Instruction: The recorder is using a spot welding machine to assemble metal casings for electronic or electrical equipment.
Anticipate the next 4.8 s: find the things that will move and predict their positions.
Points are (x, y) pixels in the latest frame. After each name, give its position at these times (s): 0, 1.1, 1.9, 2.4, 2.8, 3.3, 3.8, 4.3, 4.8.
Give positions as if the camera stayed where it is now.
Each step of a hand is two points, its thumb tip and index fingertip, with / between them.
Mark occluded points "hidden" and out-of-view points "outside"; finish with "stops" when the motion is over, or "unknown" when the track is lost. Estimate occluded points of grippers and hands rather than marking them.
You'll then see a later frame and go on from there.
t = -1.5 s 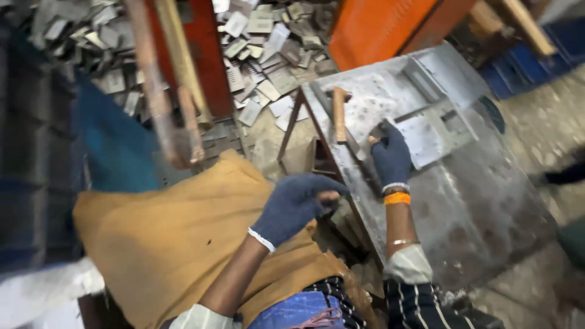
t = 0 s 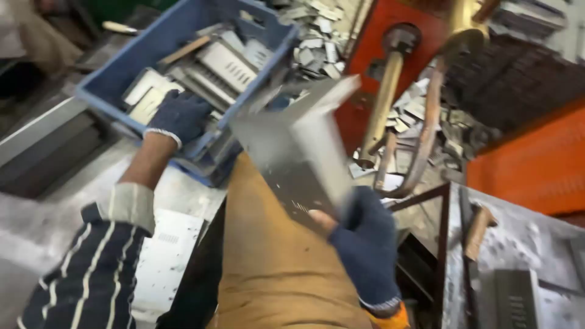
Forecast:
perforated sheet-metal casing body: (297, 151) (448, 211) (448, 191) (459, 167) (460, 171) (441, 188) (458, 184) (462, 178) (446, 173)
small louvered metal end panel: (157, 103) (351, 213) (376, 198) (385, 162) (385, 167) hidden hidden hidden hidden
left hand: (200, 122)/(208, 114) (354, 178)/(369, 187) (401, 234)/(363, 174) (403, 193)/(377, 143) (399, 193)/(377, 146) (364, 175)/(377, 157) (380, 195)/(388, 189) (378, 196)/(384, 191) (379, 219)/(389, 185)
right hand: (317, 216)/(342, 205) (431, 243)/(437, 225) (435, 230)/(443, 213) (442, 199)/(453, 183) (434, 201)/(450, 186) (454, 223)/(458, 195) (469, 211)/(471, 196) (467, 212)/(476, 195) (471, 193)/(464, 177)

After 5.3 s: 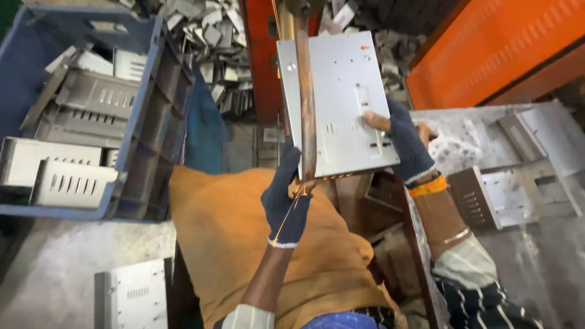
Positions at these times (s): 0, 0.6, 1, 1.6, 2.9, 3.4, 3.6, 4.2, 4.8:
perforated sheet-metal casing body: (338, 105) (362, 114) (382, 118) (386, 122) (432, 141) (434, 153) (431, 209) (325, 197) (329, 175)
small louvered metal end panel: hidden hidden hidden hidden (341, 155) (337, 167) (344, 216) (381, 194) (384, 181)
left hand: (314, 186)/(296, 155) (282, 186)/(279, 165) (265, 184)/(260, 166) (281, 173)/(274, 161) (327, 178)/(309, 121) (319, 150)/(305, 116) (248, 198)/(271, 169) (318, 149)/(298, 163) (312, 150)/(297, 154)
right hand: (369, 120)/(360, 100) (361, 124)/(353, 103) (354, 125)/(345, 104) (364, 126)/(358, 107) (362, 138)/(379, 153) (358, 129)/(378, 147) (362, 169)/(374, 187) (349, 184)/(353, 146) (332, 193)/(347, 143)

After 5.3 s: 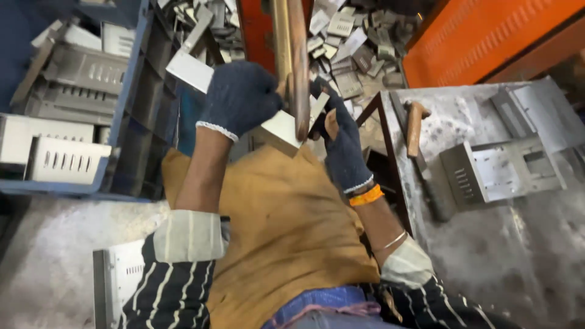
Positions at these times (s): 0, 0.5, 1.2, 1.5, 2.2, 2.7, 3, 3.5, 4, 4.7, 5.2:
perforated sheet-metal casing body: (239, 99) (254, 178) (545, 173) (505, 174) (491, 168) stops
small louvered metal end panel: (317, 110) (321, 164) (535, 130) (495, 132) (486, 130) stops
perforated sheet-metal casing body: (117, 281) (117, 281) hidden hidden (116, 309) (123, 292) (167, 221) (403, 69) (338, 113) (333, 128) (337, 127)
small louvered metal end panel: (68, 162) (68, 162) (68, 162) (68, 162) (68, 162) (68, 162) (83, 164) (13, 128) (203, 153) (264, 165) (261, 155)
left hand: (277, 105)/(267, 103) (287, 158)/(274, 162) (465, 237)/(480, 222) (398, 209)/(402, 199) (164, 288)/(148, 293) (140, 309)/(124, 281) (61, 179)/(68, 162) (98, 127)/(94, 110) (185, 127)/(206, 109) (241, 138)/(275, 126) (245, 130)/(280, 118)
right hand: (330, 121)/(322, 97) (335, 141)/(320, 136) outside (499, 186)/(505, 194) (185, 269)/(190, 260) (146, 284)/(98, 281) (224, 234)/(222, 207) (377, 175)/(379, 149) (353, 137)/(349, 117) (329, 168)/(346, 143) (330, 164)/(340, 144)

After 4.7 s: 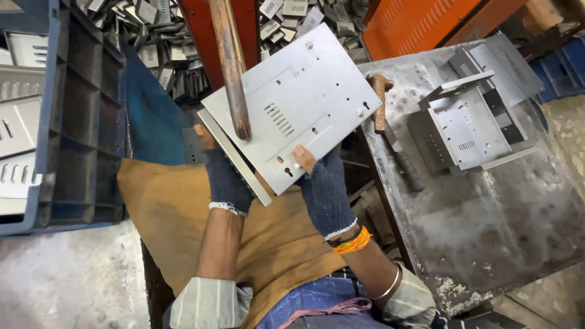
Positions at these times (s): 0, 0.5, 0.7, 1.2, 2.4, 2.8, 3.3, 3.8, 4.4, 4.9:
perforated sheet-metal casing body: (292, 108) (293, 104) (292, 104) (289, 104) (291, 99) (275, 70) (263, 58) (259, 51) (256, 56) (258, 59)
small louvered metal end panel: (234, 157) (231, 147) (232, 150) (219, 179) (228, 148) (217, 128) (201, 100) (201, 101) (200, 107) (204, 107)
left hand: (198, 132)/(237, 114) (200, 122)/(240, 104) (216, 145)/(236, 127) (224, 169)/(236, 173) (197, 123)/(236, 100) (233, 138)/(204, 102) (221, 114)/(192, 93) (260, 148)/(186, 94) (258, 150)/(187, 101) (264, 150)/(184, 98)
right hand: (298, 151)/(313, 122) (299, 147)/(308, 123) (303, 146)/(307, 123) (299, 150)/(307, 122) (299, 149)/(304, 129) (286, 115)/(298, 86) (278, 95)/(280, 77) (277, 92)/(277, 74) stops

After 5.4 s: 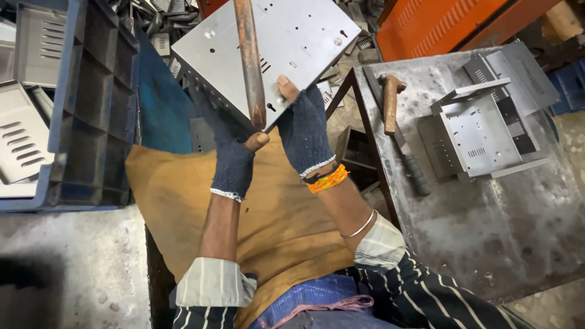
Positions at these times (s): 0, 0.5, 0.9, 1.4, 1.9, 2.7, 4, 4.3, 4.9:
perforated sheet-metal casing body: (267, 51) (266, 52) (266, 53) (272, 58) (287, 89) (293, 70) (269, 64) (252, 57) (243, 71)
left hand: (275, 137)/(200, 89) (234, 113)/(195, 84) (234, 115)/(196, 87) (228, 121)/(201, 94) (213, 133)/(220, 106) (225, 138)/(239, 114) (246, 150)/(221, 114) (229, 150)/(223, 134) (206, 152)/(206, 144)
right hand: (285, 82)/(283, 72) (284, 83)/(284, 70) (283, 83)/(284, 70) (284, 91)/(287, 69) (324, 109)/(309, 90) (325, 88)/(323, 67) (309, 68)/(299, 50) (295, 70)/(286, 47) (290, 77)/(281, 59)

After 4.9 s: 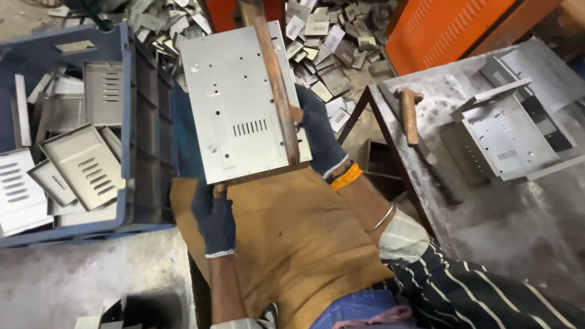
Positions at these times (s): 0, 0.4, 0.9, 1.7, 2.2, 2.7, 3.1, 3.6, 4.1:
perforated sheet-metal casing body: (245, 103) (241, 137) (238, 133) (246, 131) (245, 132) (246, 126) (236, 138) (245, 130) (307, 135)
small hammer with brown handle: (409, 115) (409, 115) (405, 110) (363, 201) (373, 197) (364, 196) (390, 124) (395, 116) (395, 116)
left hand: (219, 181)/(218, 173) (187, 173)/(209, 156) (175, 155)/(188, 143) (195, 160)/(208, 144) (191, 163)/(205, 147) (189, 160)/(203, 142) (186, 154)/(202, 139) (184, 156)/(197, 144) (240, 168)/(232, 157)
right hand: (288, 104)/(279, 88) (352, 109)/(356, 102) (397, 126)/(404, 126) (345, 179)/(342, 177) (342, 179)/(335, 174) (336, 184)/(335, 181) (380, 124)/(377, 117) (361, 124)/(363, 113) (337, 140)/(326, 128)

